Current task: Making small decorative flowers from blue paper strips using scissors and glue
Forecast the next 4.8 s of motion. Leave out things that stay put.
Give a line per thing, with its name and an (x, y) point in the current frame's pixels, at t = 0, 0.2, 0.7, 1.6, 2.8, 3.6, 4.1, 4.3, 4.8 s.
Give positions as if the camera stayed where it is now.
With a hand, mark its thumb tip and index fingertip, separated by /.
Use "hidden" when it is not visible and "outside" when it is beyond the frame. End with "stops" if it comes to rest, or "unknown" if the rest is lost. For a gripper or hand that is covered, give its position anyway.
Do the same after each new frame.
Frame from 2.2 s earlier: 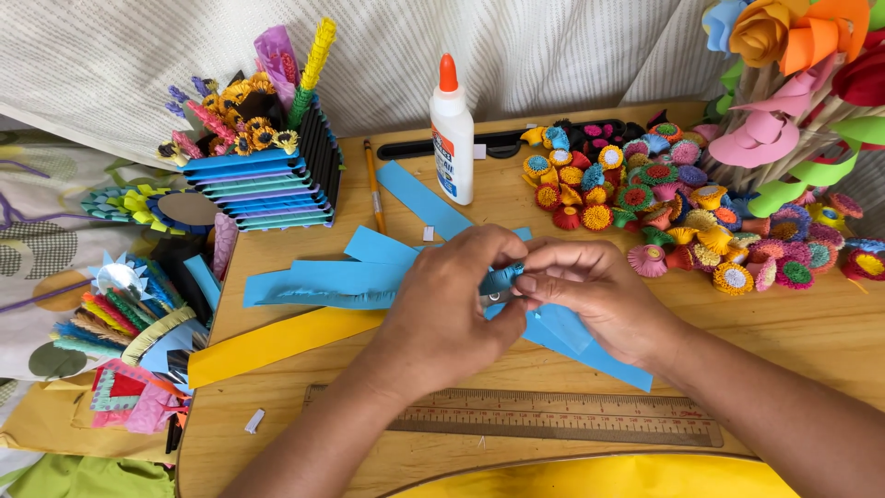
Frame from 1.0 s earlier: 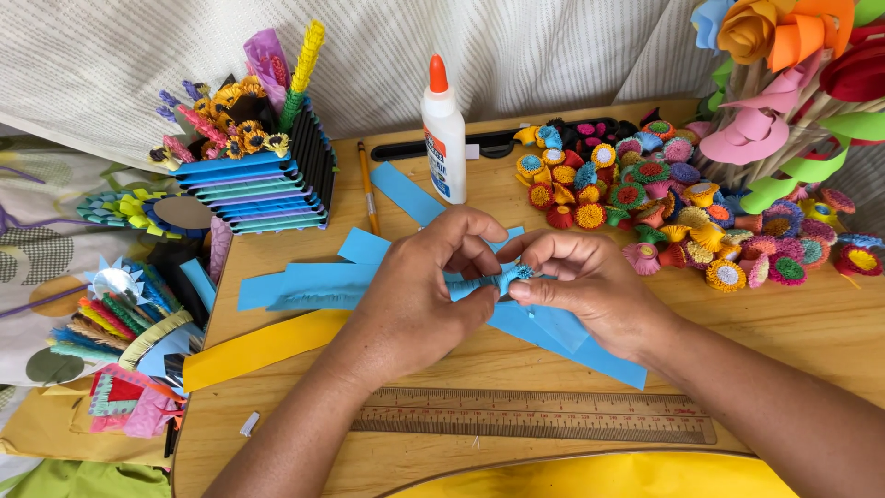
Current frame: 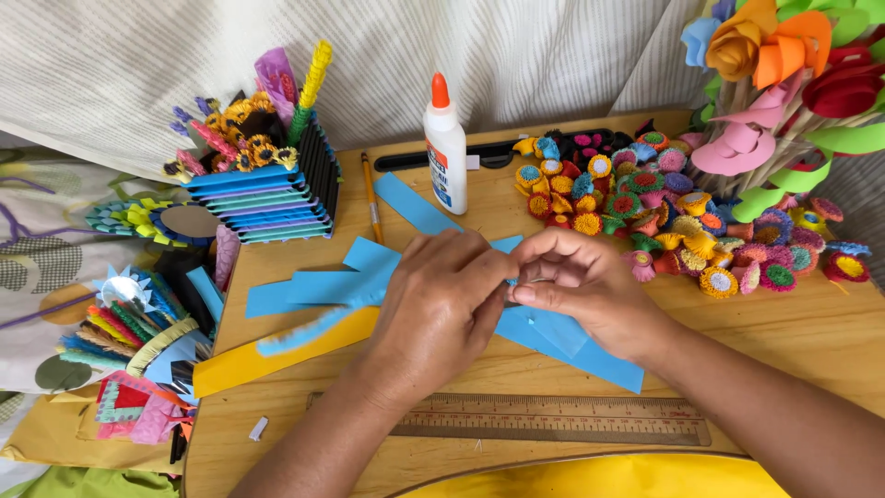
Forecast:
fringed blue paper strip: (510, 282) (326, 342) (492, 288) (501, 292) (506, 298) (515, 295) (505, 293) (504, 294) (514, 305)
left hand: (505, 283)/(508, 278) (508, 283)/(511, 296) (487, 290)/(489, 240) (500, 297)/(490, 293) (515, 302)/(513, 286) (511, 296)/(498, 284) (497, 292)/(494, 291) (497, 291)/(493, 295) (509, 301)/(518, 299)
right hand: (519, 296)/(518, 268) (509, 298)/(510, 265) (508, 294)/(506, 259) (505, 296)/(502, 279) (505, 316)/(505, 278) (521, 298)/(509, 276) (512, 299)/(503, 276) (512, 301)/(504, 276) (520, 320)/(508, 286)

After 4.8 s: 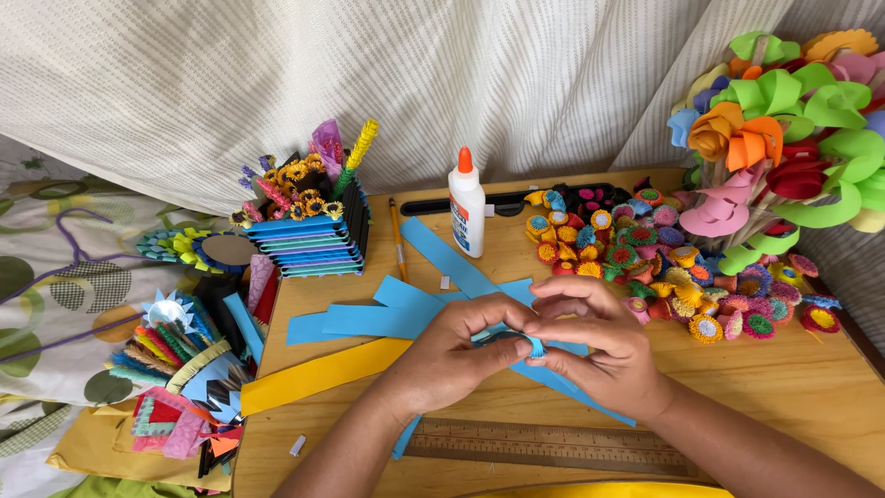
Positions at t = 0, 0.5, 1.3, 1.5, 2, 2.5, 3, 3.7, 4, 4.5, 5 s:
left hand: (530, 342)/(538, 341) (527, 337)/(529, 327) (526, 330)/(521, 323) (524, 332)/(519, 329) (536, 343)/(542, 341) (541, 340)/(528, 336) (525, 334)/(516, 333) (535, 347)/(543, 351) (535, 342)/(535, 335) (542, 340)/(526, 334) (531, 349)/(520, 332)
right hand: (539, 359)/(529, 329) (534, 346)/(531, 318) (536, 339)/(530, 319) (535, 340)/(528, 319) (539, 359)/(536, 328) (534, 349)/(535, 322) (534, 346)/(531, 322) (532, 362)/(531, 340) (536, 355)/(534, 322) (540, 341)/(536, 323) (539, 341)/(531, 321)

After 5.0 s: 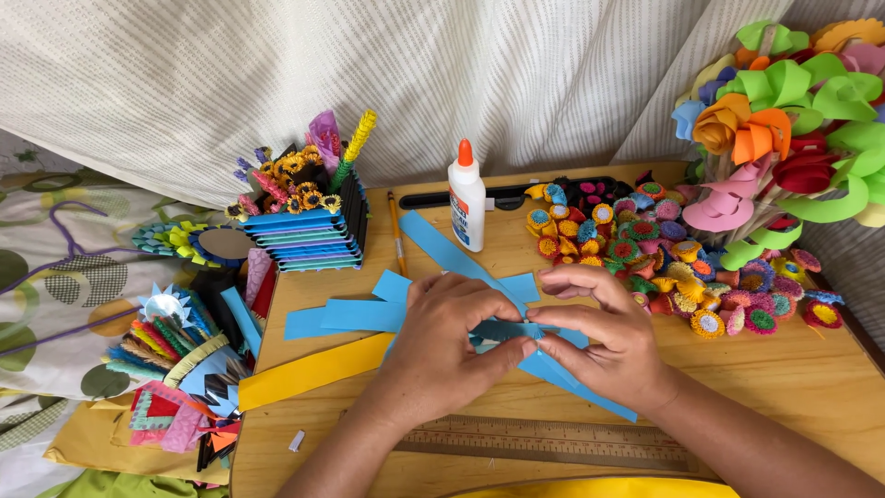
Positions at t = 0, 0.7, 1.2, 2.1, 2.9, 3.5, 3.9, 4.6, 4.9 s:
fringed blue paper strip: (527, 331) (535, 346) (533, 342) (538, 345) (538, 344) (530, 345) (534, 344) (527, 342) (538, 363)
left hand: (531, 345)/(520, 327) (537, 346)/(542, 343) (542, 346)/(533, 342) (535, 337)/(527, 335) (537, 337)/(528, 335) (521, 338)/(511, 343) (529, 342)/(528, 338) (514, 343)/(507, 347) (541, 362)/(542, 346)
right hand: (539, 337)/(531, 316) (537, 356)/(548, 312) (539, 348)/(535, 326) (540, 354)/(535, 329) (537, 342)/(530, 324) (535, 351)/(526, 330) (536, 352)/(534, 319) (531, 347)/(525, 327) (540, 365)/(533, 347)

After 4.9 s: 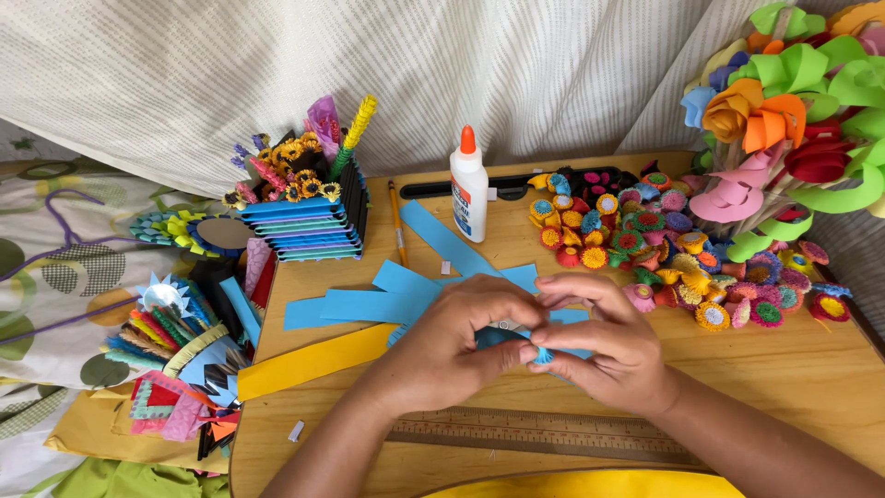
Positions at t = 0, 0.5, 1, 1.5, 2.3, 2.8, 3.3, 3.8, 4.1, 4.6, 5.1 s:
fringed blue paper strip: (541, 354) (543, 350) (532, 337) (537, 346) (540, 336) (532, 331) (540, 346) (544, 338) (546, 339) (530, 343) (527, 336)
left hand: (545, 352)/(546, 337) (549, 348)/(529, 344) (526, 337)/(514, 341) (530, 338)/(543, 337) (542, 338)/(529, 331) (524, 334)/(521, 333) (537, 344)/(552, 335) (547, 343)/(534, 338) (544, 342)/(531, 341) (520, 348)/(514, 354) (520, 339)/(515, 337)
right hand: (543, 356)/(536, 337) (536, 349)/(533, 329) (536, 343)/(529, 322) (526, 354)/(531, 330) (536, 339)/(531, 318) (531, 332)/(532, 315) (547, 353)/(544, 326) (543, 343)/(537, 316) (549, 338)/(534, 320) (536, 339)/(526, 324) (529, 341)/(526, 322)

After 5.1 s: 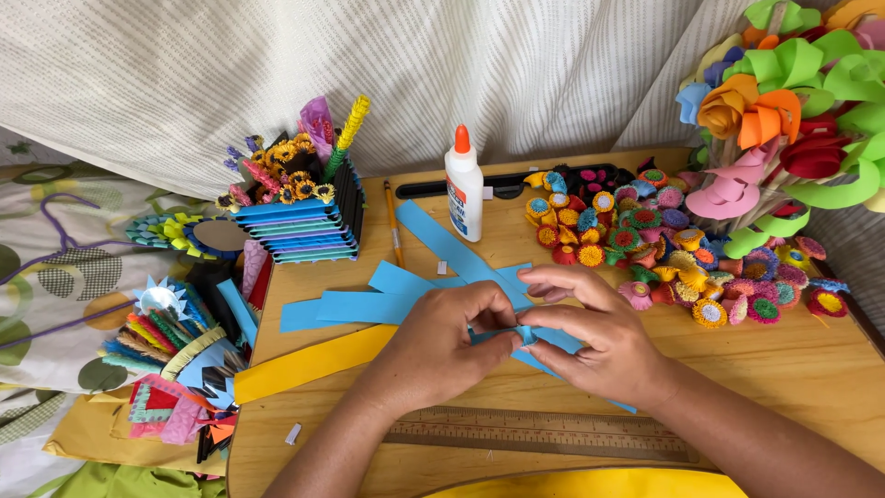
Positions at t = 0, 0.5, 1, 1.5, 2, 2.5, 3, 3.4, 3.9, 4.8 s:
left hand: (516, 338)/(511, 337) (508, 329)/(507, 327) (513, 333)/(514, 322) (522, 337)/(529, 325) (541, 342)/(527, 336) (530, 334)/(516, 333) (537, 339)/(535, 321) (534, 335)/(521, 330) (546, 335)/(524, 331) (514, 333)/(515, 337)
right hand: (525, 340)/(522, 322) (522, 333)/(518, 320) (522, 343)/(524, 318) (523, 344)/(532, 311) (537, 340)/(527, 328) (534, 331)/(529, 318) (532, 345)/(534, 325) (531, 341)/(544, 294) (534, 336)/(529, 318) (527, 342)/(529, 327)

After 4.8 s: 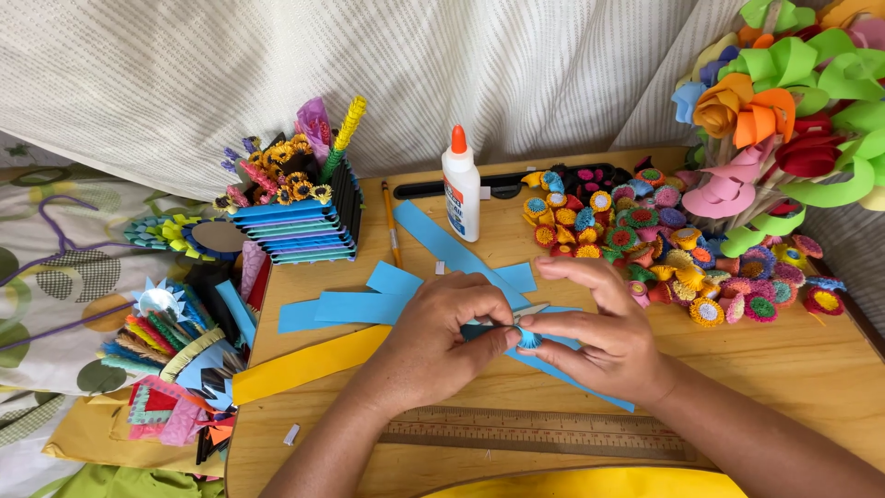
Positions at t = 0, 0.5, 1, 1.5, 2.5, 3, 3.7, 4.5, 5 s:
fringed blue paper strip: (528, 339) (530, 334) (527, 331) (527, 325) (525, 308) (526, 310) (520, 326) (508, 308) (501, 303)
left hand: (510, 332)/(511, 336) (526, 335)/(537, 323) (527, 329)/(523, 322) (514, 326)/(513, 324) (528, 324)/(516, 332) (514, 317)/(513, 321) (493, 305)/(493, 307) (464, 284)/(462, 292) (449, 286)/(448, 290)
right hand: (524, 340)/(525, 326) (518, 347)/(542, 282) (530, 335)/(526, 320) (526, 326)/(527, 309) (527, 336)/(530, 312) (545, 315)/(520, 270) (539, 336)/(524, 310) (542, 329)/(541, 313) (534, 322)/(541, 304)

